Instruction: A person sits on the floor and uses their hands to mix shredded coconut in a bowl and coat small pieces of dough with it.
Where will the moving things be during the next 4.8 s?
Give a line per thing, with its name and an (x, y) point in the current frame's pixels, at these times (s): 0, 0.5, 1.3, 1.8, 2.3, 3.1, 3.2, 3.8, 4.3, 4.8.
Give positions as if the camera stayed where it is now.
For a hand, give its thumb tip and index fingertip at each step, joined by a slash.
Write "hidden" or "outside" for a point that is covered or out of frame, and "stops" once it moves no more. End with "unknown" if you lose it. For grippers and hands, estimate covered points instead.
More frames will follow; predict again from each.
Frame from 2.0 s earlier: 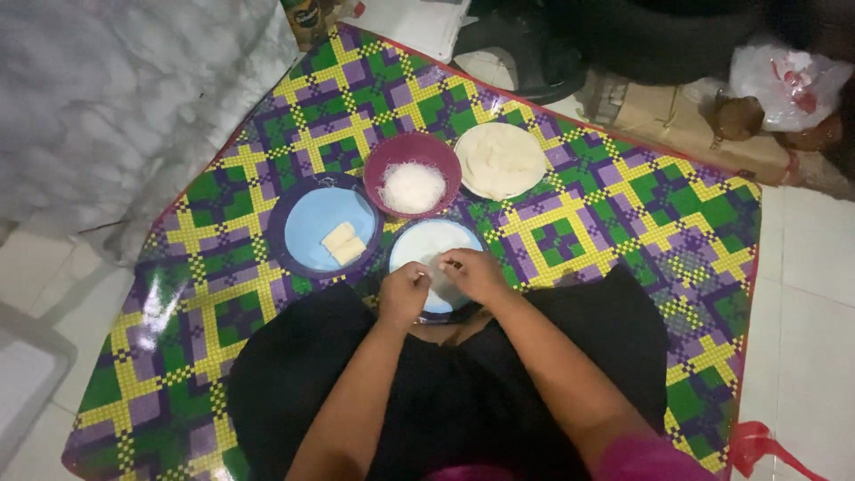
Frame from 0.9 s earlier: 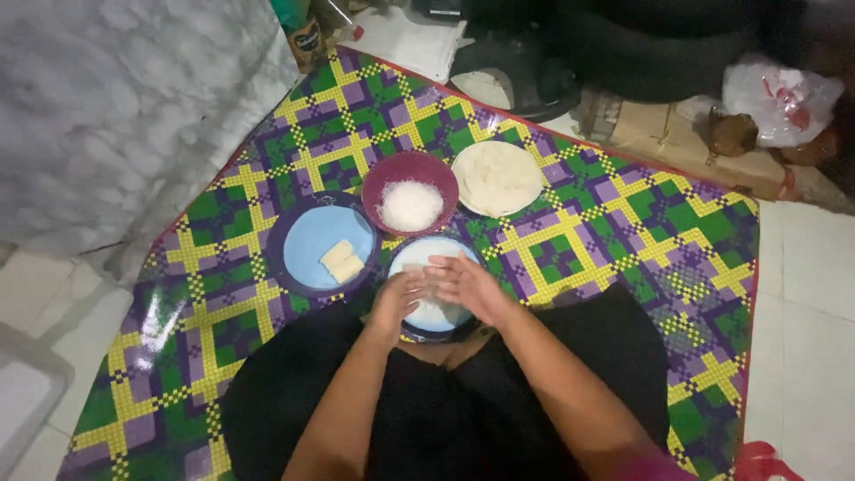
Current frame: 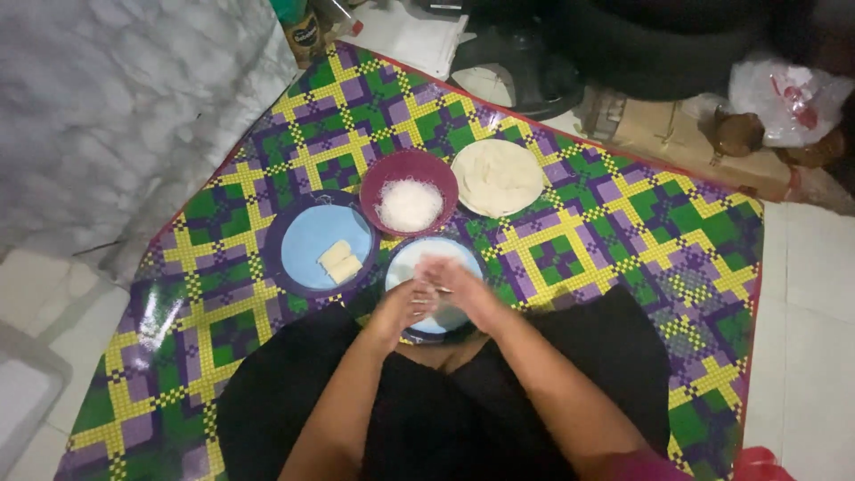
left hand: (416, 279)/(429, 289) (404, 271)/(430, 275) (394, 269)/(425, 265) (408, 276)/(414, 270) (401, 267)/(410, 258) (396, 265)/(410, 256) (396, 264)/(412, 256) (395, 266)/(414, 255) (397, 266)/(415, 257) (403, 269)/(412, 261)
right hand: (451, 257)/(424, 254) (440, 266)/(418, 279) (443, 256)/(430, 250) (439, 264)/(430, 254) (431, 269)/(421, 260) (431, 270)/(421, 263) (429, 270)/(421, 264) (429, 282)/(426, 266) (427, 289)/(425, 269) (437, 285)/(428, 260)

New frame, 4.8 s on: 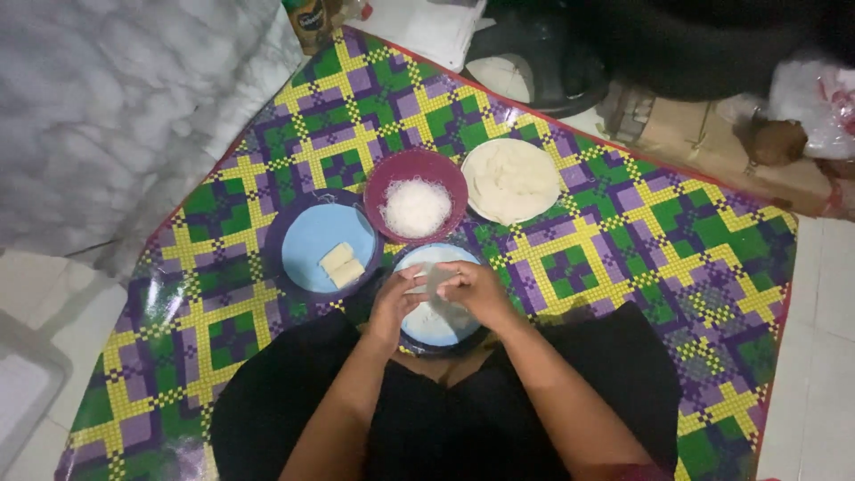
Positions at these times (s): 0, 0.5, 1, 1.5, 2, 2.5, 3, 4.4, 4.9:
small clump of white shreds: hidden hidden hidden hidden hidden hidden hidden (405, 177) (407, 211)
left hand: (410, 277)/(419, 266) (411, 285)/(414, 272) (409, 292)/(410, 283) (418, 303)/(418, 305) (385, 234)/(384, 224) (403, 229)/(401, 218) (397, 216)/(398, 211) (390, 163)/(391, 160) (389, 211)/(387, 200)
right hand: (445, 294)/(436, 267) (449, 307)/(439, 274) (449, 308)/(450, 302) (441, 302)/(439, 283) (438, 248)/(431, 229) (424, 220)/(414, 211) (419, 220)/(416, 212) (414, 206)/(415, 203) (440, 235)/(409, 206)

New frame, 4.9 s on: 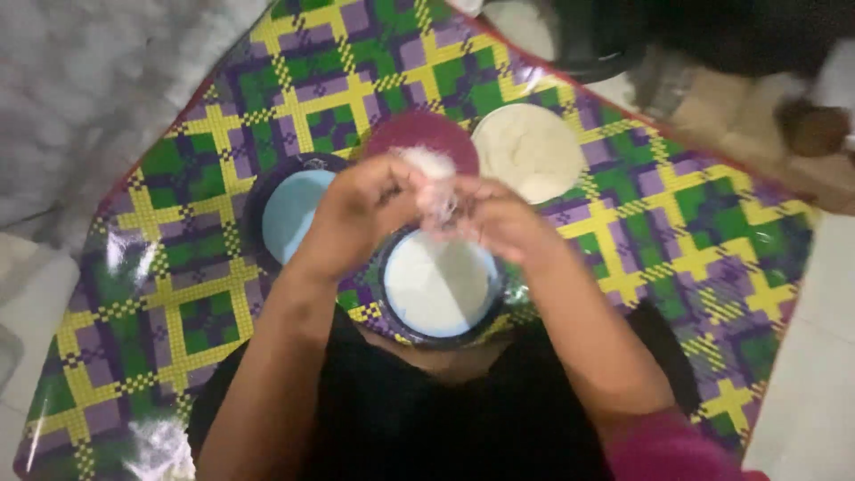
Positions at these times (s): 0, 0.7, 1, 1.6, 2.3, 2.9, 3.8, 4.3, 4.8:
small clump of white shreds: (440, 203) (444, 290) (440, 299) (441, 304) (441, 308) hidden hidden hidden hidden
left hand: (423, 208)/(420, 193) (435, 295)/(436, 289) (425, 298)/(427, 297) (426, 299)/(429, 294) (432, 284)/(430, 271) (451, 206)/(438, 174) (407, 197)/(408, 180) (404, 207)/(404, 195) (409, 209)/(402, 199)
right hand: (472, 228)/(434, 188) (465, 283)/(452, 271) (450, 293)/(446, 273) (445, 287)/(438, 261) (476, 232)/(438, 235) (458, 225)/(438, 205) (443, 187)/(419, 154) (428, 183)/(416, 167) (428, 203)/(427, 199)

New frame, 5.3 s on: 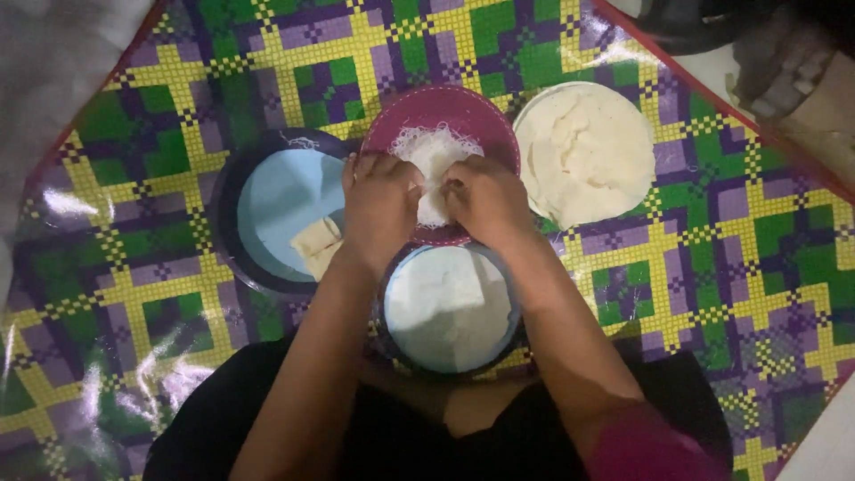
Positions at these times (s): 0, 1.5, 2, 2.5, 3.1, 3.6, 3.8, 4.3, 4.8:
small clump of white shreds: hidden (472, 313) (469, 313) (460, 304) (459, 309) (454, 312) (457, 309) (460, 312) (468, 322)
left hand: (417, 185)/(416, 181) (457, 321)/(457, 311) (448, 316)/(456, 313) (437, 304)/(442, 299) (445, 311)/(454, 299) (447, 313)/(451, 299) (449, 312)/(450, 305) (450, 323)/(451, 311) (455, 332)/(459, 318)
right hand: (453, 196)/(450, 186) (491, 320)/(486, 311) (489, 323)/(491, 317) (497, 321)/(486, 297) (491, 317)/(484, 290) (511, 277)/(482, 276) (503, 274)/(481, 275) (477, 312)/(489, 310) (484, 321)/(483, 310)

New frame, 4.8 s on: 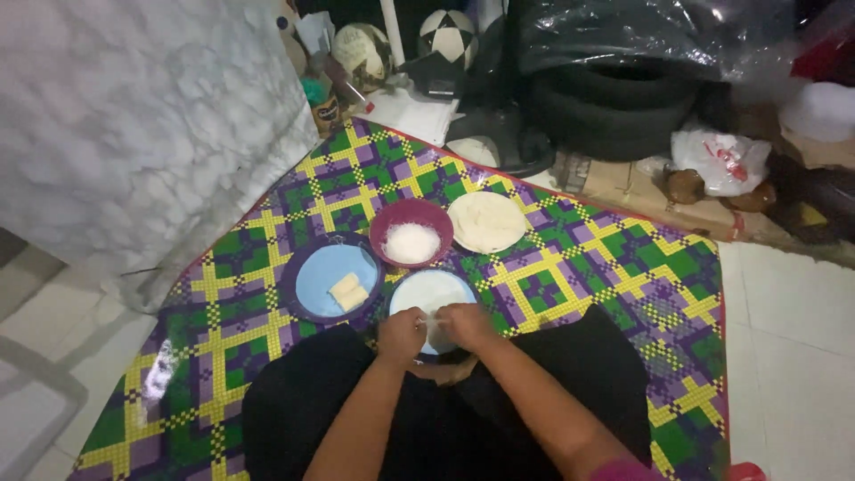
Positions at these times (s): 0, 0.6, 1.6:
small clump of white shreds: (430, 322) (436, 319) (433, 292)
left hand: (421, 324)/(423, 318) (423, 322)/(423, 319) (429, 297)/(426, 294)
right hand: (441, 323)/(440, 317) (444, 306)/(434, 292) (440, 300)/(430, 297)

